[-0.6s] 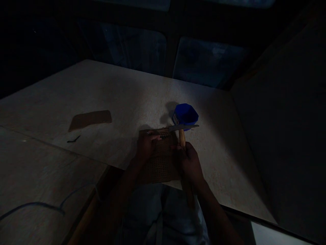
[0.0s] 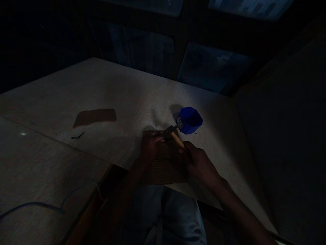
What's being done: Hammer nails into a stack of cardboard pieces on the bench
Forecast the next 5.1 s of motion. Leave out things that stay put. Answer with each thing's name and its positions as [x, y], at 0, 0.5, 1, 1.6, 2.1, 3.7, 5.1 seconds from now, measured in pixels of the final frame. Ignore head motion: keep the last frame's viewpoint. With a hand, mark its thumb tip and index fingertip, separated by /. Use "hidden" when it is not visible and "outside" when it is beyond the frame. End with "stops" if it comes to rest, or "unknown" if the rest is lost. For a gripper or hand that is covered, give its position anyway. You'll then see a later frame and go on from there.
wooden-handled hammer: [180, 144] [177, 143] [176, 142] [176, 142] [179, 142] [192, 163] [187, 153]
small dark nail: [75, 137] [75, 137] [75, 137] [75, 137] [75, 137] [62, 140] [161, 139]
left hand: [161, 139]/[166, 140] [161, 141]/[165, 141] [161, 141]/[165, 141] [162, 141]/[165, 142] [163, 141]/[165, 141] [71, 142]/[77, 139] [160, 138]/[166, 137]
right hand: [180, 151]/[177, 149] [180, 153]/[177, 150] [180, 152]/[176, 149] [179, 152]/[175, 149] [180, 150]/[176, 147] [187, 170]/[186, 173] [182, 156]/[180, 161]

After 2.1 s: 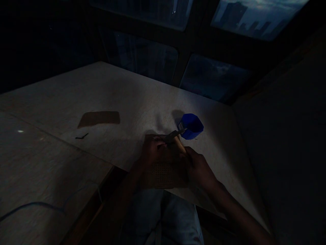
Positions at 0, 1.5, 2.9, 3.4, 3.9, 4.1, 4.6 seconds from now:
wooden-handled hammer: [181, 147] [193, 168] [189, 158] [184, 150] [184, 150] [185, 148] [177, 148]
small dark nail: [79, 138] [67, 140] [164, 143] stops
left hand: [165, 145]/[167, 145] [75, 141]/[81, 139] [162, 142]/[168, 141] [163, 143]/[166, 140] stops
right hand: [182, 154]/[178, 151] [188, 175]/[187, 177] [184, 161]/[182, 165] [180, 152]/[177, 154] [180, 151]/[177, 154] [181, 151]/[180, 156] [177, 157]/[175, 152]

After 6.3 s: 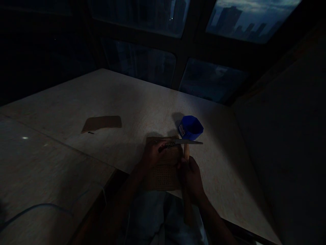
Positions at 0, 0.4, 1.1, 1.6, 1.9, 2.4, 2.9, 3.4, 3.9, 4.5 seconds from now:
wooden-handled hammer: [187, 157] [195, 160] [195, 168] [197, 171] [196, 171] [190, 155] [181, 150] [181, 150] stops
small dark nail: [91, 133] [91, 133] [108, 135] [124, 137] [136, 138] [162, 143] stops
left hand: [166, 149]/[169, 142] [126, 140]/[126, 131] [93, 133]/[88, 137] [95, 136]/[97, 134] [136, 141]/[136, 139] [161, 145]/[163, 145] stops
right hand: [183, 158]/[182, 165] [190, 163]/[189, 172] [190, 175]/[190, 180] [192, 178]/[192, 182] [191, 176]/[191, 184] [184, 157]/[183, 164] [178, 155]/[177, 156] stops

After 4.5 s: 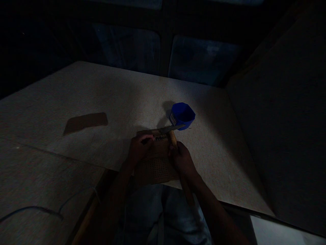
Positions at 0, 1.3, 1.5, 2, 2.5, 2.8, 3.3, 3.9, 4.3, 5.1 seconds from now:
wooden-handled hammer: [174, 143] [174, 143] [174, 143] [175, 142] [175, 140] [168, 141] [169, 140] [174, 140] [173, 142] [187, 147]
left hand: [153, 138]/[153, 137] [153, 138]/[155, 137] [152, 138]/[154, 137] [152, 139]/[155, 138] [152, 140]/[157, 139] [152, 140]/[157, 141] [153, 141]/[157, 141] [156, 143]/[156, 136] [161, 142]/[162, 138] [160, 141]/[160, 138]
right hand: [172, 145]/[171, 149] [171, 146]/[170, 149] [171, 145]/[170, 149] [172, 146]/[171, 149] [172, 148]/[170, 147] [169, 150]/[166, 146] [169, 148]/[166, 145] [172, 145]/[171, 145] [171, 146]/[170, 150] unknown

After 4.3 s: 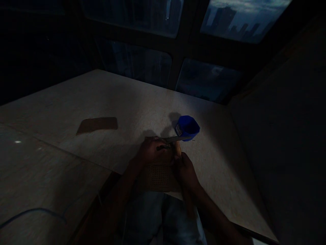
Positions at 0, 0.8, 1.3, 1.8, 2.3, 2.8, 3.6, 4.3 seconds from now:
wooden-handled hammer: [178, 152] [192, 158] [204, 163] [216, 220] [214, 234] [211, 232] [214, 211] [279, 222]
stack of corrugated cardboard pieces: [160, 165] [160, 165] [160, 165] [161, 163] [161, 162] [162, 161] [164, 170] [216, 182]
left hand: [166, 150]/[167, 147] [165, 149]/[166, 146] [142, 152]/[138, 146] [147, 158]/[143, 156] [144, 158]/[142, 158] [152, 157]/[145, 158] [148, 164]/[146, 164] [209, 167]/[198, 164]

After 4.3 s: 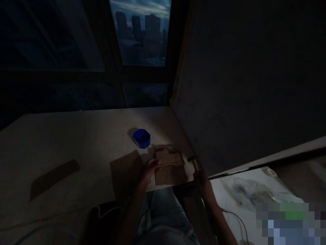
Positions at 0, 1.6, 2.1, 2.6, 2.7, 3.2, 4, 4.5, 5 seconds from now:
wooden-handled hammer: [197, 170] [192, 173] [192, 173] [192, 173] [192, 173] [188, 180] [186, 178] stops
stack of corrugated cardboard pieces: [170, 167] [175, 154] [175, 154] [175, 154] [175, 155] [170, 161] stops
right hand: [194, 174]/[194, 174] [159, 209]/[155, 210] [165, 200]/[161, 198] [179, 150]/[181, 145] [180, 151]/[181, 147] [180, 158]/[177, 153] [175, 151]/[172, 148] [181, 150]/[180, 147] [188, 181]/[190, 182]

